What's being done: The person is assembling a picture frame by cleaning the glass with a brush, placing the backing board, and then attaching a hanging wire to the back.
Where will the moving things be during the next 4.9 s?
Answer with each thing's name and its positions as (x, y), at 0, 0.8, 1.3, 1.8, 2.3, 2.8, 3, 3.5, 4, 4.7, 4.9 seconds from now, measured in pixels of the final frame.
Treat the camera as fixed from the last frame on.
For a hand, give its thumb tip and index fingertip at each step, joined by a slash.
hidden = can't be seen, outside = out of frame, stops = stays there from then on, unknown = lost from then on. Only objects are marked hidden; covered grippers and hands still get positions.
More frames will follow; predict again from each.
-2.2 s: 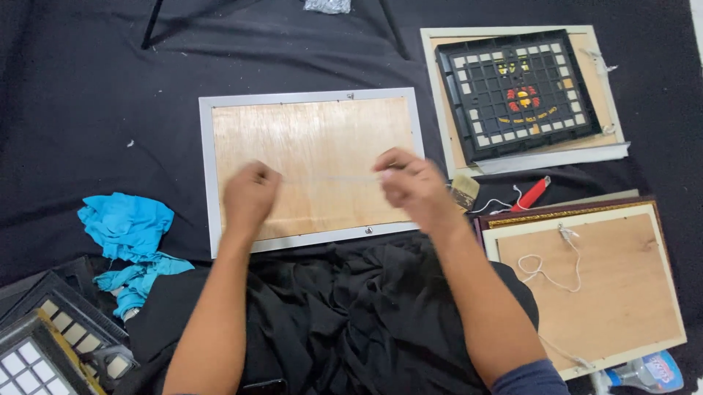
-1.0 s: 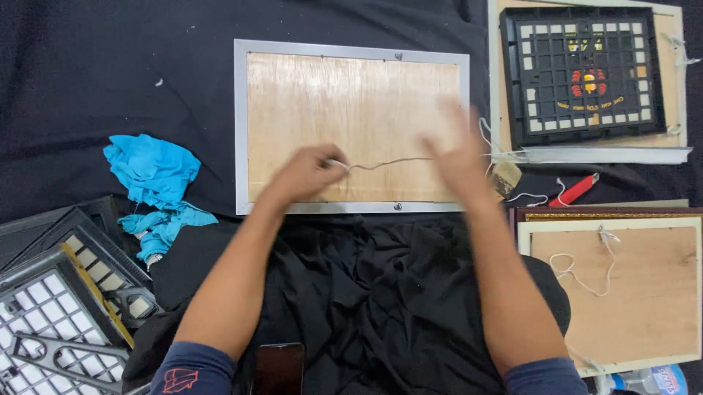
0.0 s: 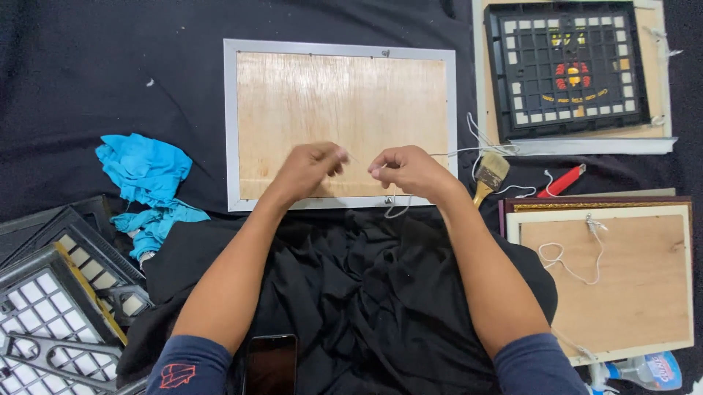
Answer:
white hanging string: (428, 157) (371, 156) (265, 94) (290, 97) (278, 100) (270, 107) (272, 107) (276, 108) stops
white picture frame with plywood backing: (342, 127) (342, 127) (342, 127) (345, 120) (325, 127) (313, 129) stops
left hand: (337, 147)/(342, 154) (360, 181)/(366, 180) (139, 105)/(164, 111) (252, 143)/(197, 138) (229, 142)/(181, 149) (341, 175)/(326, 143) (368, 203)/(373, 170) (355, 208)/(352, 192) (357, 206)/(354, 198) (358, 209)/(361, 194) (356, 211)/(360, 189)
right hand: (380, 171)/(377, 176) (371, 172)/(374, 182) (559, 84)/(543, 98) (462, 140)/(462, 143) (440, 147)/(434, 150) (412, 149)/(406, 153) (403, 159)/(399, 166) (408, 146)/(416, 156) (376, 186)/(378, 193) (373, 188)/(364, 187) (372, 187)/(363, 186)

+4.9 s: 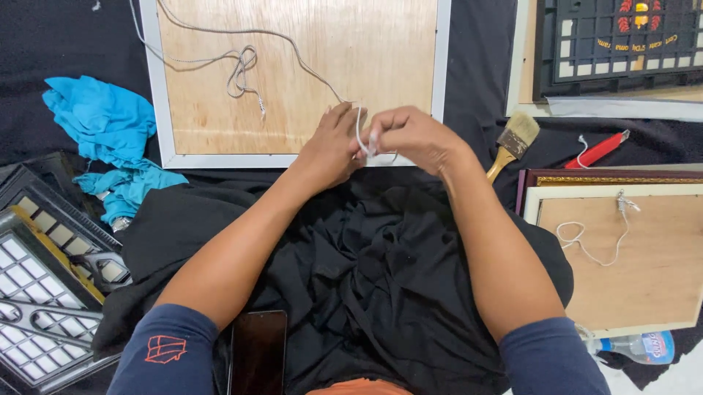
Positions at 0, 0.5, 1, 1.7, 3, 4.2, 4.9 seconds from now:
white hanging string: (250, 35) (251, 35) (252, 47) (252, 46) (306, 62) stops
left hand: (355, 164)/(361, 138) (357, 166)/(355, 153) (355, 166)/(351, 151) (352, 156)/(351, 148) (355, 106)/(352, 106) (367, 121)/(371, 90) (357, 118)/(363, 87)
right hand: (374, 146)/(364, 144) (379, 137)/(381, 135) (385, 145)/(389, 144) (381, 151)/(382, 149) (360, 135)/(358, 132) (409, 77)/(400, 78) (364, 124)/(363, 102)

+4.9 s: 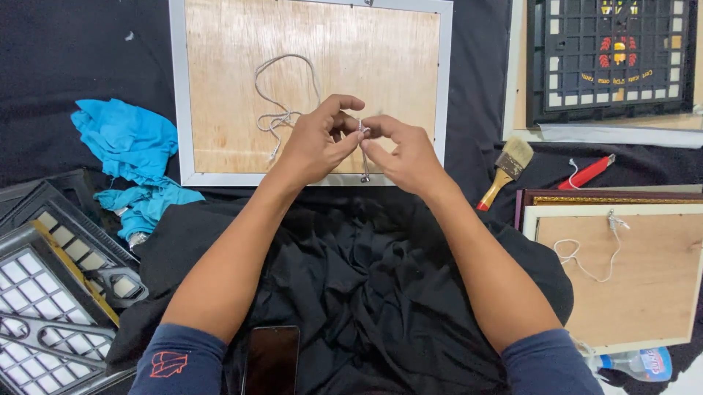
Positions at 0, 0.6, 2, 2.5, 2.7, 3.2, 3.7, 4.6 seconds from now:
white hanging string: (313, 88) (321, 82) (322, 90) (327, 84) (326, 83) stops
left hand: (358, 138)/(363, 109) (357, 145)/(352, 117) (365, 131)/(366, 134) (367, 136)/(369, 140) (361, 130)/(366, 133) (364, 134)/(363, 136) (355, 136)/(356, 137) (350, 137)/(349, 138)
right hand: (364, 143)/(362, 123) (370, 136)/(365, 136) (397, 104)/(392, 113) (363, 141)/(365, 141) (374, 140)/(368, 134) (347, 152)/(357, 160) (348, 153)/(354, 155) (352, 149)/(345, 152)

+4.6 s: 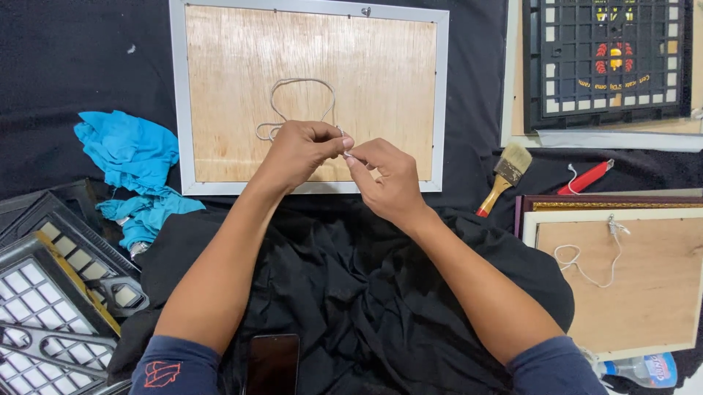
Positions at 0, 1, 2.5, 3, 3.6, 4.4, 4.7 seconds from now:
white hanging string: (319, 90) (315, 98) stops
left hand: (349, 144)/(348, 144) (371, 158)/(375, 160) (363, 152)/(371, 151) (346, 140)/(354, 143) (362, 147)/(363, 149) (349, 144)/(355, 147) (349, 143)/(357, 145)
right hand: (351, 155)/(344, 159) (373, 134)/(363, 137) (370, 143)/(362, 153) (353, 159)/(360, 163) (374, 145)/(369, 151) (349, 171)/(361, 171) (354, 162)/(361, 165)

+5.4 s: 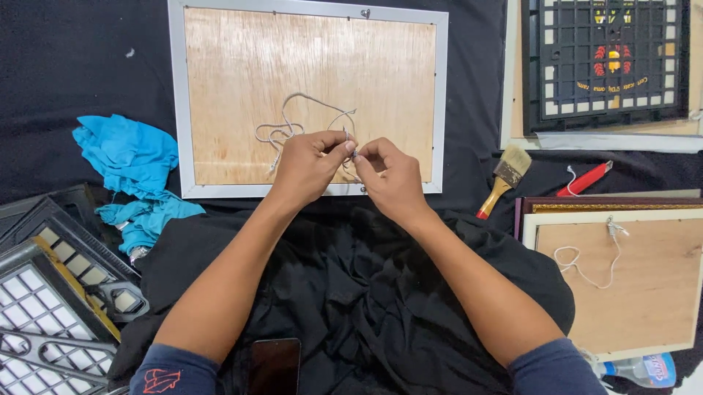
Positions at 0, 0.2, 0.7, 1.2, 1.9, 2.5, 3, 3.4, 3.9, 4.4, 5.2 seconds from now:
left hand: (346, 146)/(353, 144) (347, 147)/(353, 144) (355, 149)/(359, 148) (355, 142)/(360, 144) (356, 151)/(362, 153) (351, 146)/(356, 148) (348, 144)/(357, 145) (350, 148)/(360, 147) (360, 157)/(369, 162) (353, 151)/(363, 150) (350, 149)/(361, 148)
right hand: (359, 160)/(359, 160) (361, 157)/(359, 160) (353, 164)/(362, 171) (375, 149)/(367, 156) (369, 156)/(365, 152) (354, 168)/(364, 173) (361, 164)/(361, 169) (373, 154)/(364, 168) (361, 155)/(357, 165) (353, 180)/(363, 181) (371, 160)/(361, 169)

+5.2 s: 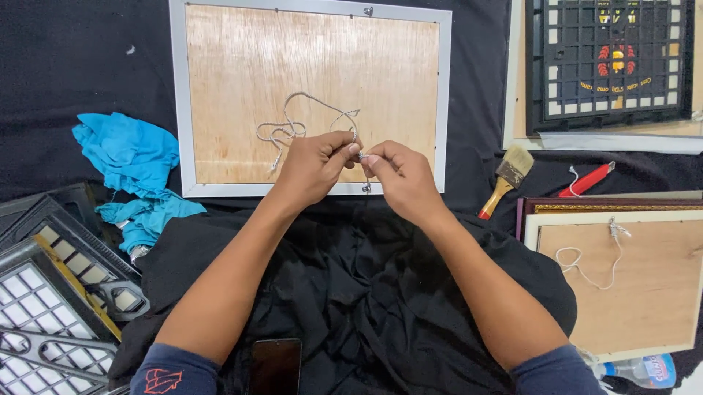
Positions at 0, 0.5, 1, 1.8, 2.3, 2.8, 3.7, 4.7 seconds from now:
left hand: (352, 145)/(363, 145) (359, 154)/(370, 153) (353, 149)/(361, 147) (346, 144)/(358, 143) (362, 161)/(370, 166) (354, 151)/(366, 147) (356, 152)/(369, 147) (360, 157)/(371, 153)
right hand: (373, 157)/(363, 166) (364, 161)/(353, 163) (370, 173)/(368, 174) (375, 150)/(367, 161) (362, 153)/(358, 165) (369, 173)/(361, 170) (375, 151)/(365, 156) (366, 152)/(367, 155)

